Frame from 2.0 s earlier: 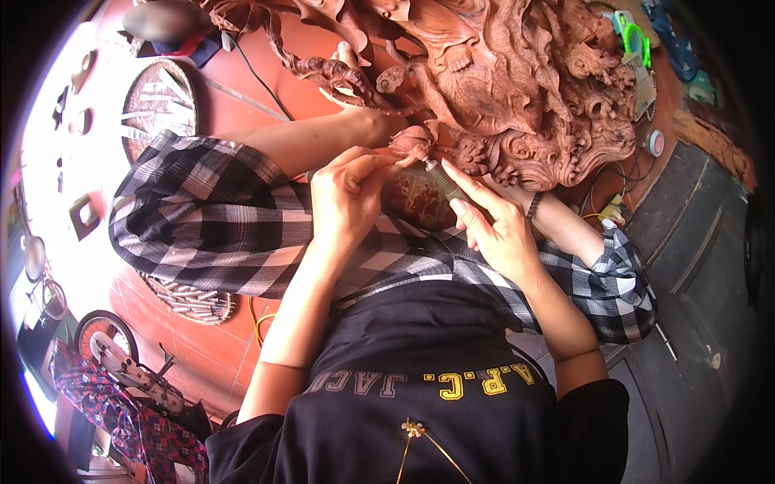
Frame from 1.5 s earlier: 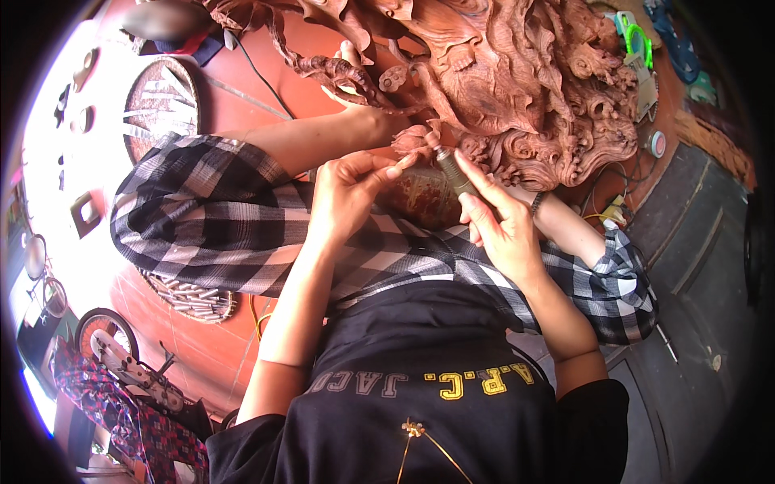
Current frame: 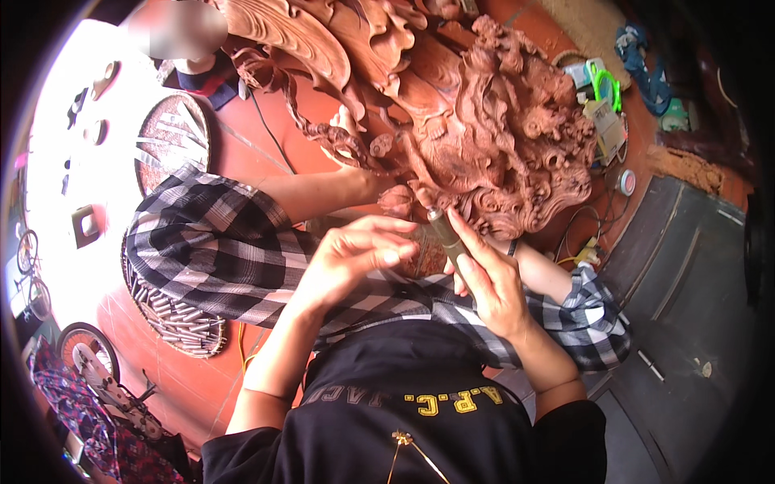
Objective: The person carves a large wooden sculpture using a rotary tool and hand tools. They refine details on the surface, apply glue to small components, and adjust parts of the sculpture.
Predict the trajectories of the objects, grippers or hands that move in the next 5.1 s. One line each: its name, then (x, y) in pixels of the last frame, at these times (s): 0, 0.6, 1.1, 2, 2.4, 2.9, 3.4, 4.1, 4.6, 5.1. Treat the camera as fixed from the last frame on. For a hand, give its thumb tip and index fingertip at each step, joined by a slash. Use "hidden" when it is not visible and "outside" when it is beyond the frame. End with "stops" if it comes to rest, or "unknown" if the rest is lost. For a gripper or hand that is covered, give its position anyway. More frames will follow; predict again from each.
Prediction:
olive-green rotary tool handpiece: (449, 240) (471, 239) (457, 260) (472, 231) (581, 232) (706, 185) (530, 74) (517, 61) (526, 54) (526, 54)
small carved wooden piece: (417, 237) (486, 253) hidden hidden (604, 246) (475, 225) hidden hidden hidden (377, 61)
brown sanding bit: (424, 196) (448, 206) hidden hidden (568, 191) (701, 142) (518, 33) (507, 24) hidden hidden
left hand: (401, 252)/(411, 244) (473, 268)/(489, 253) (467, 284)/(475, 277) (499, 270)/(507, 264) (580, 263)/(597, 253) (464, 236)/(463, 231) (410, 210)/(397, 226) (369, 193)/(357, 161) (363, 79)/(399, 44) (365, 75)/(364, 51)
right hand: (458, 260)/(448, 216) (473, 266)/(513, 205) (622, 174)/(632, 182) (605, 130)/(620, 143) (594, 274)/(565, 227) (696, 190)/(693, 187) (516, 68)/(527, 69) (501, 54)/(516, 49) (541, 16)/(546, 13) (390, 72)/(391, 55)

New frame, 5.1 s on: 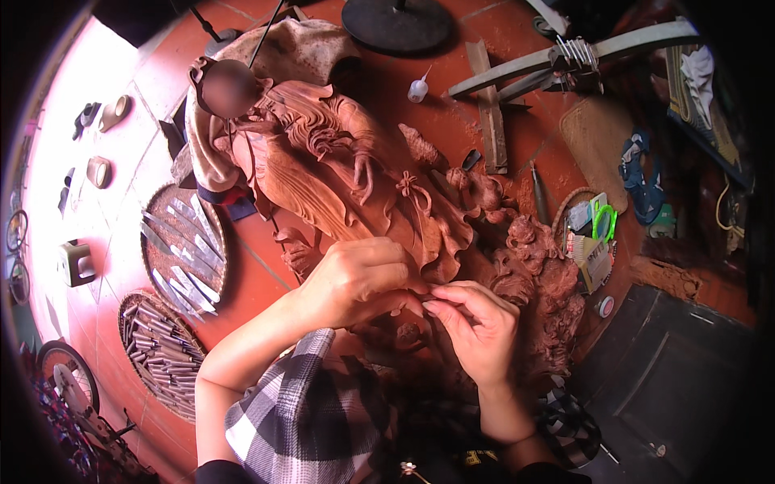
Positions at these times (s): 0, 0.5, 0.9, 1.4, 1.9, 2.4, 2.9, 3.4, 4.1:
small carved wooden piece: (424, 295) (424, 239) (424, 235) (423, 234) (415, 238) (406, 239) (403, 240) (420, 250) (409, 263)
left hand: (413, 309)/(416, 288) (389, 276)/(402, 252) (391, 263)/(412, 234) (394, 274)/(414, 234) (384, 277)/(410, 235) (379, 280)/(402, 237) (385, 289)/(396, 238) (377, 270)/(389, 236) (396, 254)/(409, 250)
right hand: (432, 302)/(437, 289) (431, 252)/(440, 238) (430, 248)/(438, 235) (429, 248)/(436, 236) (422, 251)/(431, 241) (415, 253)/(427, 247) (414, 251)/(428, 246) (407, 262)/(439, 253) (409, 275)/(420, 258)

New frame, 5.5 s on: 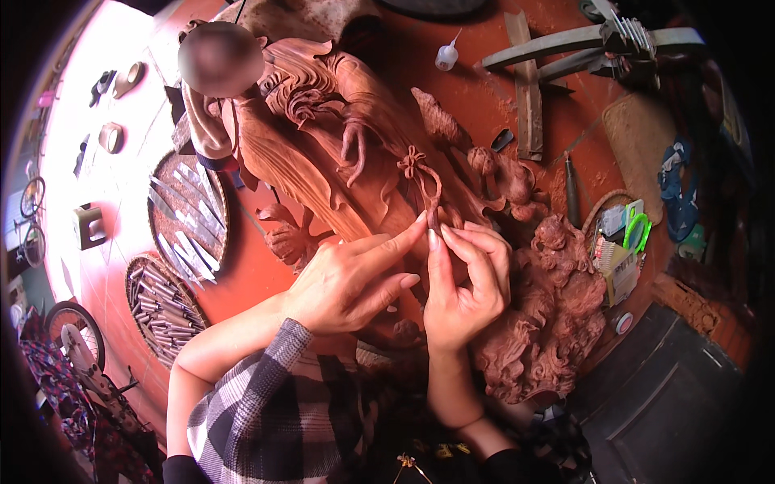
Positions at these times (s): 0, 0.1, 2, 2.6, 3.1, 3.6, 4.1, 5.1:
olive-green rotary tool handpiece: (572, 191) (572, 191) (572, 191) (572, 191) (550, 174) (663, 301) (636, 349) (624, 334)
brown sanding bit: hidden hidden hidden hidden hidden (689, 246) (662, 315) (600, 38)
left hand: (407, 285)/(422, 213) (408, 284)/(423, 213) (48, 345)/(35, 279) (550, 448)/(559, 434) (562, 397)/(534, 401) (647, 332)/(619, 323) (642, 341)/(618, 339) (571, 30)/(559, 17)
right hand: (438, 241)/(446, 229) (438, 240)/(446, 228) outside (655, 299)/(655, 289) (536, 189)/(550, 182) (631, 302)/(650, 292) (594, 354)/(618, 329) (590, 350)/(595, 338)

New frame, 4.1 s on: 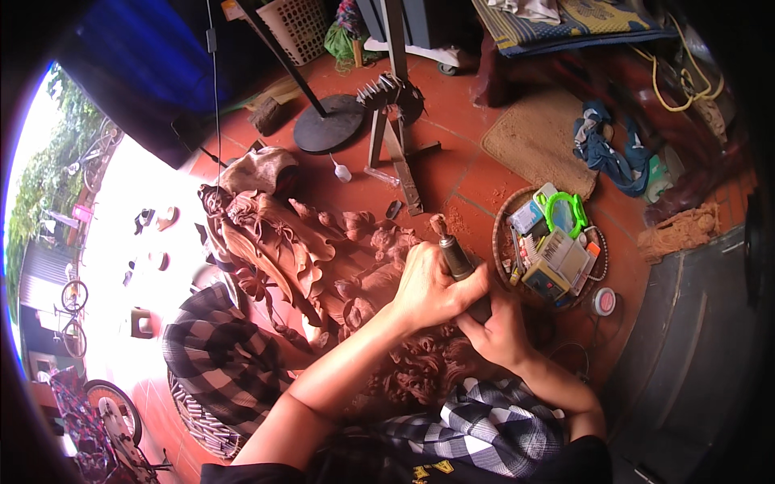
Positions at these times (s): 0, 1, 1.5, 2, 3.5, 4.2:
olive-green rotary tool handpiece: (463, 273) (466, 274) (468, 275) (482, 262) (499, 254) (371, 370)
brown sanding bit: (440, 225) (339, 122) (358, 114) (365, 115) (365, 115) hidden
thin metal carving bit: hidden hidden hidden hidden (392, 120) (374, 358)
left hand: (489, 268)/(462, 281) (342, 127)/(342, 122) (351, 114)/(348, 112) (450, 150)/(452, 160) (393, 123)/(397, 123) (375, 379)/(382, 375)
right hand: (456, 310)/(463, 276) (458, 310)/(466, 301) (458, 309)/(465, 296) (470, 293)/(478, 282) (480, 284)/(485, 281) (404, 384)/(406, 375)

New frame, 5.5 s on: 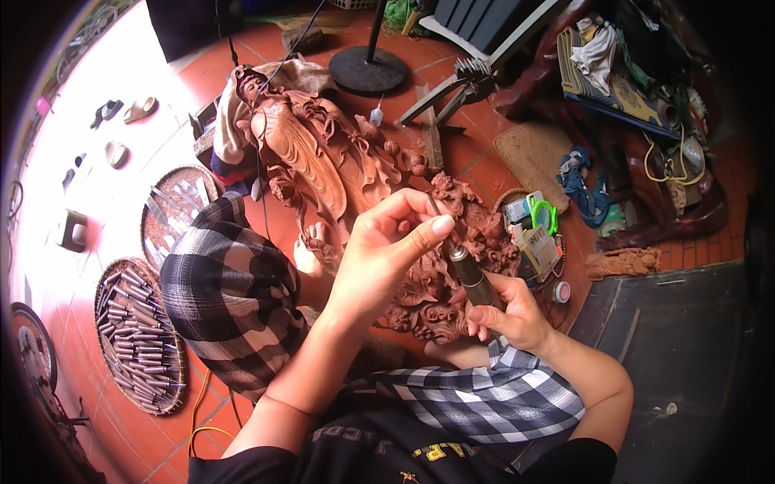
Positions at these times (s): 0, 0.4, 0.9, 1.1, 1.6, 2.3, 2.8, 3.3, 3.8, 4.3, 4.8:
olive-green rotary tool handpiece: (476, 283) (477, 281) (476, 289) (476, 290) (477, 300) (478, 288) (482, 301) (516, 308) (497, 268) (465, 307) (403, 306)
thin metal carving bit: (437, 211) (435, 209) (436, 214) (435, 213) (433, 220) (454, 231) (481, 235) (510, 239) (482, 218) (445, 228) (365, 213)
left hand: (449, 222)/(441, 220) (447, 221)/(439, 223) (446, 223)/(448, 227) (445, 227)/(448, 228) (446, 234)/(452, 237) (454, 237)/(443, 213) (470, 252)/(440, 231) (515, 313)/(542, 295) (495, 276)/(497, 257) (448, 255)/(456, 267) (364, 245)/(381, 239)
right hand: (466, 314)/(454, 300) (471, 308)/(457, 300) (477, 317)/(454, 309) (478, 319)/(453, 311) (489, 326)/(454, 323) (477, 301)/(455, 307) (478, 303)/(464, 311) (530, 334)/(515, 352) (469, 297)/(479, 288) (503, 305)/(499, 292) (522, 271)/(535, 286)

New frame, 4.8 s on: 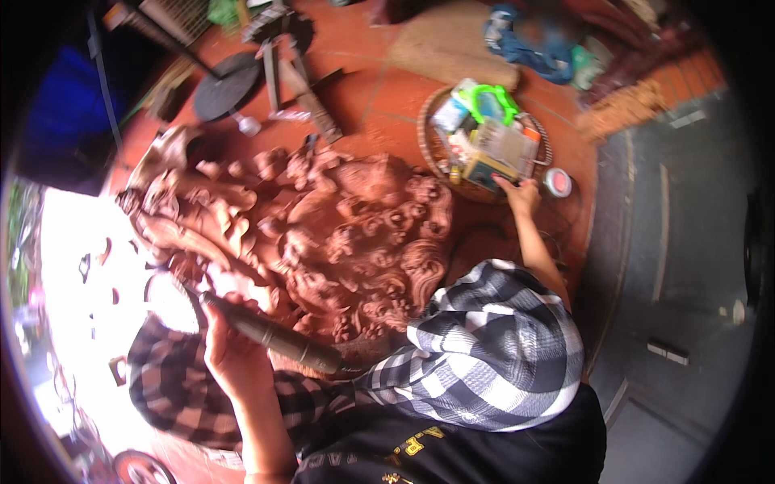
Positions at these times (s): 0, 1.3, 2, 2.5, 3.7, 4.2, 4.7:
olive-green rotary tool handpiece: (276, 338) (334, 396) (438, 323) (444, 309) (454, 303) (456, 301) (442, 298)
small carved wooden piece: hidden hidden (296, 288) (330, 276) (339, 272) (283, 255) (234, 202)
thin metal carving bit: (194, 290) (285, 305) (387, 260) (397, 261) (405, 256) (403, 246) (392, 251)
left hand: (207, 315)/(224, 295) (287, 334)/(331, 344) (296, 300)/(291, 287) (328, 288)/(318, 271) (343, 285)/(336, 265) (275, 266)/(269, 229) (234, 206)/(231, 201)
right hand: (495, 178)/(520, 187) (326, 383)/(302, 374) (413, 302)/(423, 274) (409, 292)/(421, 265) (416, 282)/(431, 260) (420, 276)/(428, 250) (406, 274)/(412, 256)

